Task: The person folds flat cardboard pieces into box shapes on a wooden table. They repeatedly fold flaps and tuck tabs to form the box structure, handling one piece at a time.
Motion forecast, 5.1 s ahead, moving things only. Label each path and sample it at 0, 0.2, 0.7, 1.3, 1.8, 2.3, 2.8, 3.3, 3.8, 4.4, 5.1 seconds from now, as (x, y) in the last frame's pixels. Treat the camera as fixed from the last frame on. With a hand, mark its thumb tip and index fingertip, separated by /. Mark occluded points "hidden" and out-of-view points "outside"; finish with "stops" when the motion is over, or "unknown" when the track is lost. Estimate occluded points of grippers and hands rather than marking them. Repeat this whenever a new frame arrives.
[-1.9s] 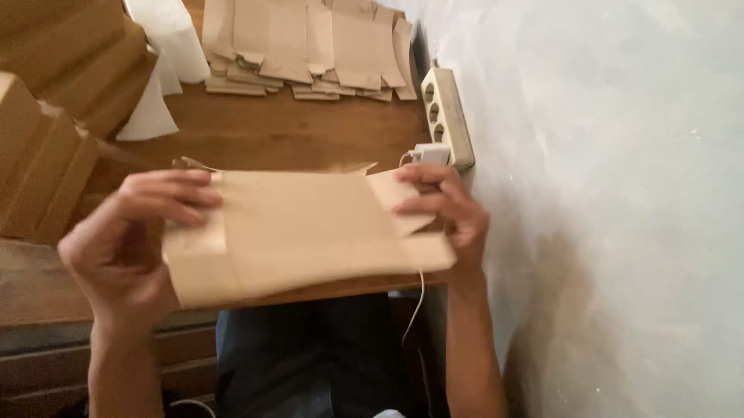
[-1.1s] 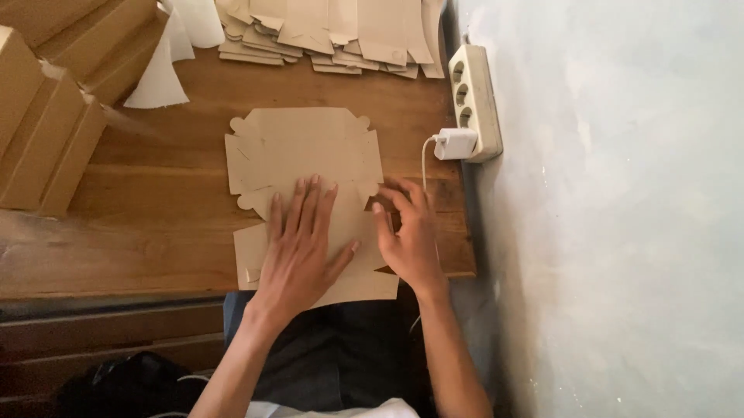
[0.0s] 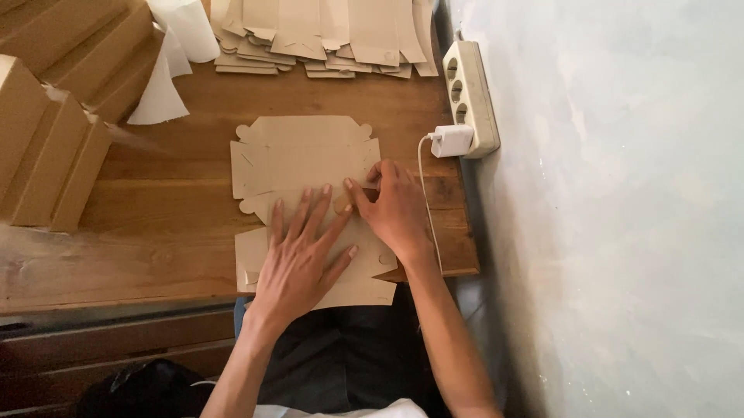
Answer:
left hand: (357, 249)/(351, 209) (357, 250)/(351, 208) (356, 250)/(348, 206) (355, 248)/(346, 206) (355, 249)/(348, 208) (350, 250)/(342, 217) (349, 250)/(341, 216) (351, 248)/(342, 217) (299, 236)/(288, 212) (278, 239)/(251, 214) (280, 243)/(277, 223)
right hand: (351, 185)/(370, 181) (352, 194)/(370, 186) (356, 211)/(369, 184) (349, 187)/(378, 160) (360, 216)/(377, 172) (350, 194)/(372, 192) (355, 203)/(372, 204) (355, 209)/(368, 212) (351, 189)/(366, 199) (357, 209)/(364, 197) (350, 188)/(362, 184)

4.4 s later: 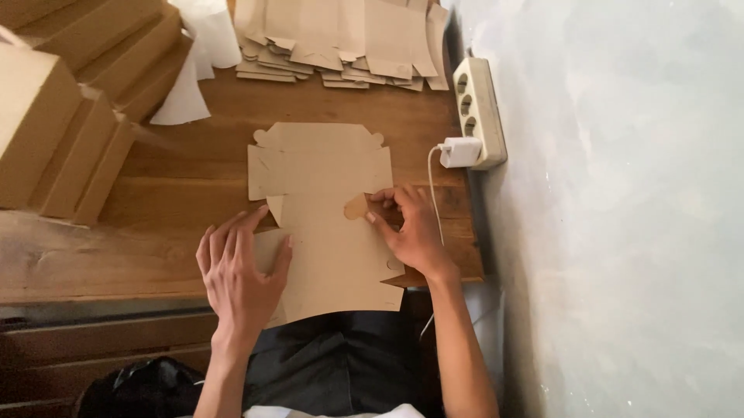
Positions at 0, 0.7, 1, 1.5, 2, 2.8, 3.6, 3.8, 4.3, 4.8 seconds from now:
flat brown cardboard box blank: (328, 221) (329, 220) (332, 223) (352, 227) stops
left hand: (289, 240)/(265, 215) (290, 244)/(289, 225) (318, 255)/(303, 231) (312, 232)/(307, 214) (312, 215)/(308, 207) (319, 229)/(303, 208) (315, 223)/(296, 199) (313, 213)/(296, 191) (314, 230)/(299, 209) (311, 214)/(297, 192)
right hand: (367, 213)/(373, 202) (360, 193)/(371, 190) (353, 209)/(346, 191) (328, 217)/(360, 191) (329, 221)/(357, 208) (332, 219)/(353, 221) stops

